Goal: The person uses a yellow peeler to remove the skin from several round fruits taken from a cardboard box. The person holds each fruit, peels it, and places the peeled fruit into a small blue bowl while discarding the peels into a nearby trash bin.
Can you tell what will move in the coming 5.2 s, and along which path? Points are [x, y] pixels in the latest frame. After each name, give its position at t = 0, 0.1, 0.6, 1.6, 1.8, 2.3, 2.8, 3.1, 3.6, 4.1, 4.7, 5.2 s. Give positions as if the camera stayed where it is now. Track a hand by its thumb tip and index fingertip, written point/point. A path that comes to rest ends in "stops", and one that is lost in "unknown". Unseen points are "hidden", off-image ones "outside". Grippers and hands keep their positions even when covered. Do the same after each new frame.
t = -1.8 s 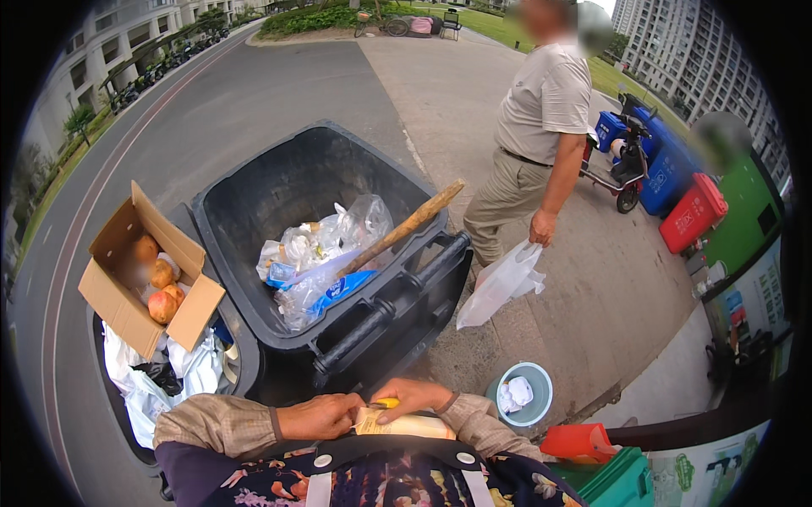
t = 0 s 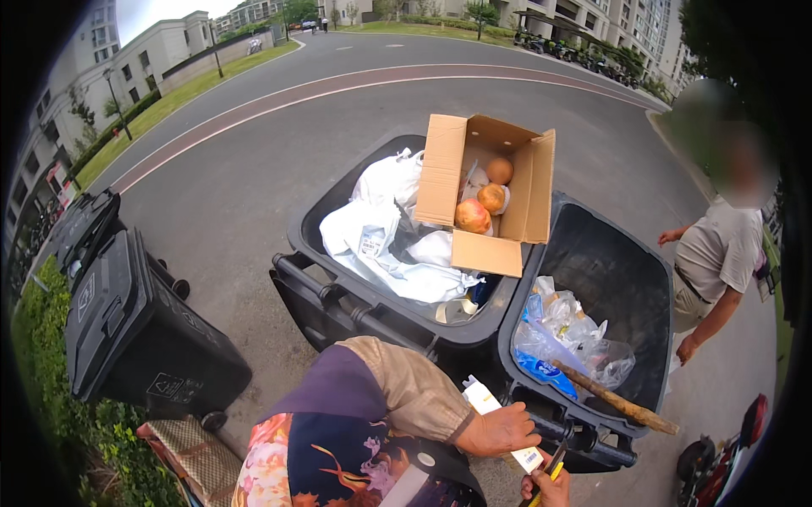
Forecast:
yellow utility knife: [551, 472] [538, 470] [521, 474] [516, 474] [511, 483] [504, 500] outside outside outside [532, 488] [536, 461] [538, 461]
small yellow and white carton: [502, 423] [493, 425] [479, 453] [511, 449] [509, 455] [493, 476] outside outside outside hidden hidden hidden
left hand: [513, 446]/[524, 441] [503, 447]/[512, 441] [471, 479]/[489, 458] [492, 458]/[501, 448] [486, 462]/[491, 454] [463, 467]/[473, 468] [489, 484]/[506, 484] [462, 504]/[474, 502] [486, 443]/[493, 440] [463, 264]/[454, 267] [477, 204]/[482, 193] [485, 200]/[482, 172]
right hand: [537, 469]/[539, 464] [528, 467]/[530, 459] [506, 478]/[510, 466] [504, 456]/[514, 454] [502, 460]/[508, 464] [515, 484]/[510, 484] outside outside outside [543, 475]/[547, 472] [549, 440]/[547, 449] [546, 443]/[544, 452]

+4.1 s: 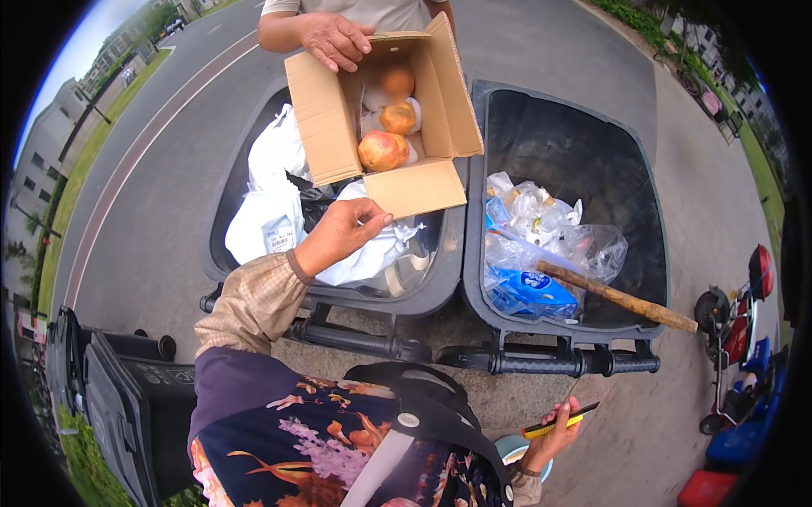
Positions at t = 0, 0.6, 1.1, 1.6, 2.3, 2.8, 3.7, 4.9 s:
yellow utility knife: [561, 421] [554, 399] stops
orange pomegranate half in foam net: [400, 118] [400, 118] [388, 112] [361, 114] [363, 129] [379, 94] [360, 117] [360, 117]
left hand: [387, 219]/[379, 225] [378, 136]/[379, 120] [393, 122]/[378, 92] [401, 126]/[413, 112] [405, 123]/[403, 116] [379, 105]/[380, 89] [415, 158]/[420, 146] [373, 119]/[365, 110]
right hand: [568, 404]/[571, 398] [562, 373]/[563, 382] [560, 375]/[561, 385] [564, 374]/[560, 386] stops

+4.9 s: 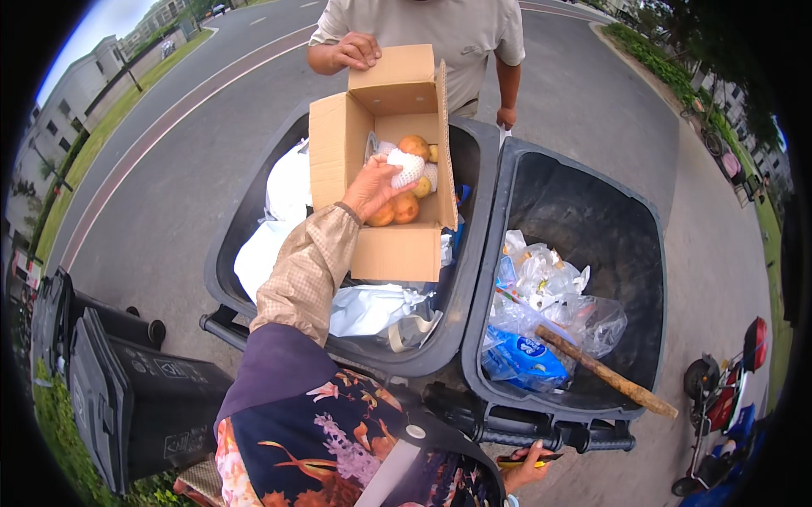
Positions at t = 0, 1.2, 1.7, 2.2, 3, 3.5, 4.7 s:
yellow utility knife: [528, 461] [535, 323] [536, 316] [532, 315] [492, 315] [503, 306] [477, 294]
pale yellow round fruit: [406, 167] [392, 183] [410, 194] [461, 237] [491, 272] [483, 286] [462, 253]
white foam fruit net: [405, 169] [384, 183] [400, 194] [447, 237] [425, 305] hidden [423, 306]
left hand: [400, 168]/[393, 156] [381, 180]/[398, 161] [417, 209]/[413, 174] [455, 260]/[467, 211] [434, 310]/[434, 306] [467, 306]/[471, 293] [459, 272]/[456, 241]
right hand: [544, 442]/[536, 449] [552, 288]/[549, 302] [533, 290]/[536, 298] [515, 296]/[519, 283] [517, 268]/[495, 266] [502, 290]/[497, 277] [469, 292]/[480, 284]

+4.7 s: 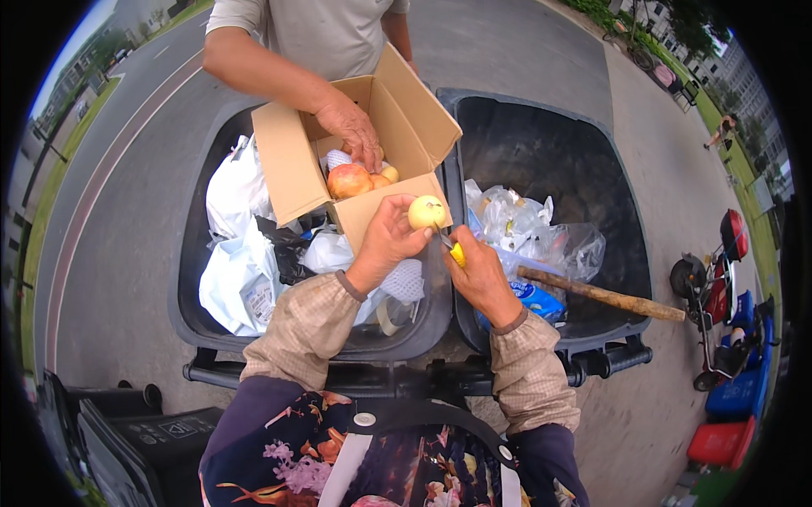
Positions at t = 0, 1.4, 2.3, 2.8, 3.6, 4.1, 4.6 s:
yellow utility knife: [454, 251] [459, 250] [472, 253] [458, 241] [432, 231] [436, 228] [443, 233]
pale yellow round fruit: [426, 213] [430, 226] [410, 196] [393, 185] [406, 206] [420, 213] [420, 215]
left hand: [429, 234]/[417, 203] [430, 235]/[420, 215] [398, 202]/[414, 192] [389, 192]/[405, 184] [395, 213]/[396, 207] [407, 216]/[408, 211] [412, 222]/[407, 215]
right hand: [445, 252]/[454, 240] [442, 253]/[452, 244] [465, 229]/[456, 212] [452, 241]/[456, 229] [435, 250]/[442, 222] [441, 248]/[451, 223] [443, 244]/[449, 231]

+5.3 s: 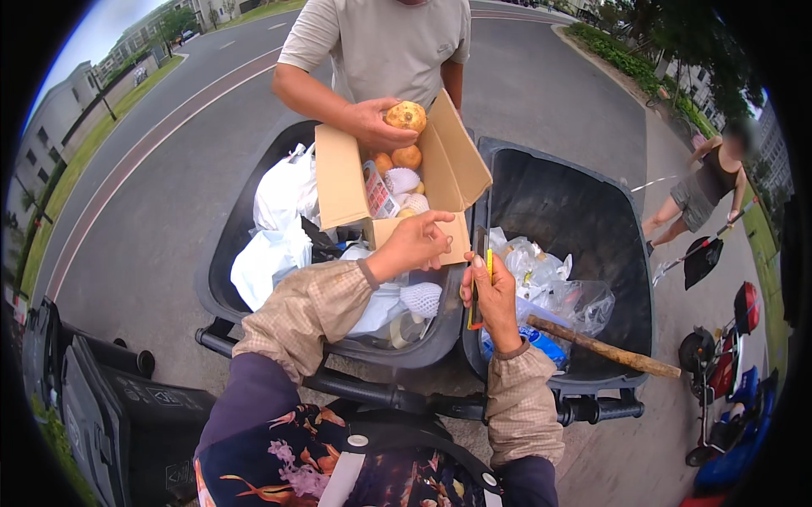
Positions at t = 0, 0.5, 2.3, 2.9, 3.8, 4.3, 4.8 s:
yellow utility knife: [481, 279] [454, 285] [461, 329] [442, 356] [436, 365] [492, 288] [498, 293]
left hand: [448, 242]/[451, 220] [422, 253]/[410, 278] [419, 318]/[421, 308] [414, 328]/[409, 323] [424, 316]/[424, 314] [426, 318]/[425, 318] [453, 309]/[453, 277]
right hand: [475, 259]/[466, 259] [448, 262]/[441, 273] [453, 324]/[445, 321] [432, 368]/[420, 362] [438, 388]/[413, 374] [473, 306]/[477, 278] [476, 288]/[483, 280]

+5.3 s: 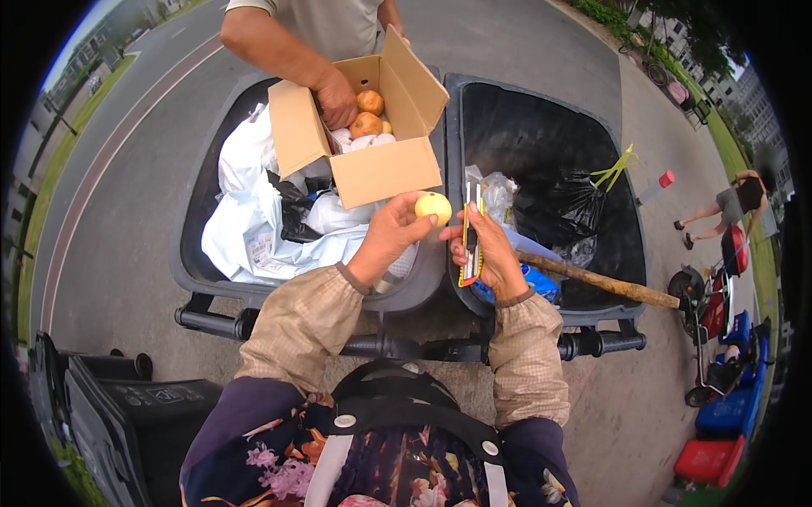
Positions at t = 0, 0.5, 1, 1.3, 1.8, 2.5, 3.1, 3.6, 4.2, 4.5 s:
yellow utility knife: [472, 237] [447, 220] [442, 216] [441, 215] [445, 215] [460, 213] [454, 213] [444, 217] [443, 218] [470, 209]
pale yellow round fruit: [433, 209] [406, 180] [410, 189] [414, 200] [419, 206] [406, 187] [413, 186] [407, 187] [409, 201] [422, 206]
left hand: [434, 218]/[431, 199] [397, 186]/[406, 176] [401, 193]/[408, 183] [404, 196]/[416, 194] [421, 210]/[416, 203] [397, 185]/[400, 175] [401, 187]/[413, 179] [400, 191]/[407, 182] [411, 201]/[412, 196] [423, 209]/[420, 196]
right hand: [471, 206]/[461, 215] [448, 235]/[450, 202] [455, 232]/[452, 198] [456, 230]/[451, 198] [455, 232]/[456, 199] [457, 220]/[463, 202] [454, 223]/[457, 201] [451, 230]/[451, 204] [452, 235]/[453, 203] [467, 221]/[473, 195]

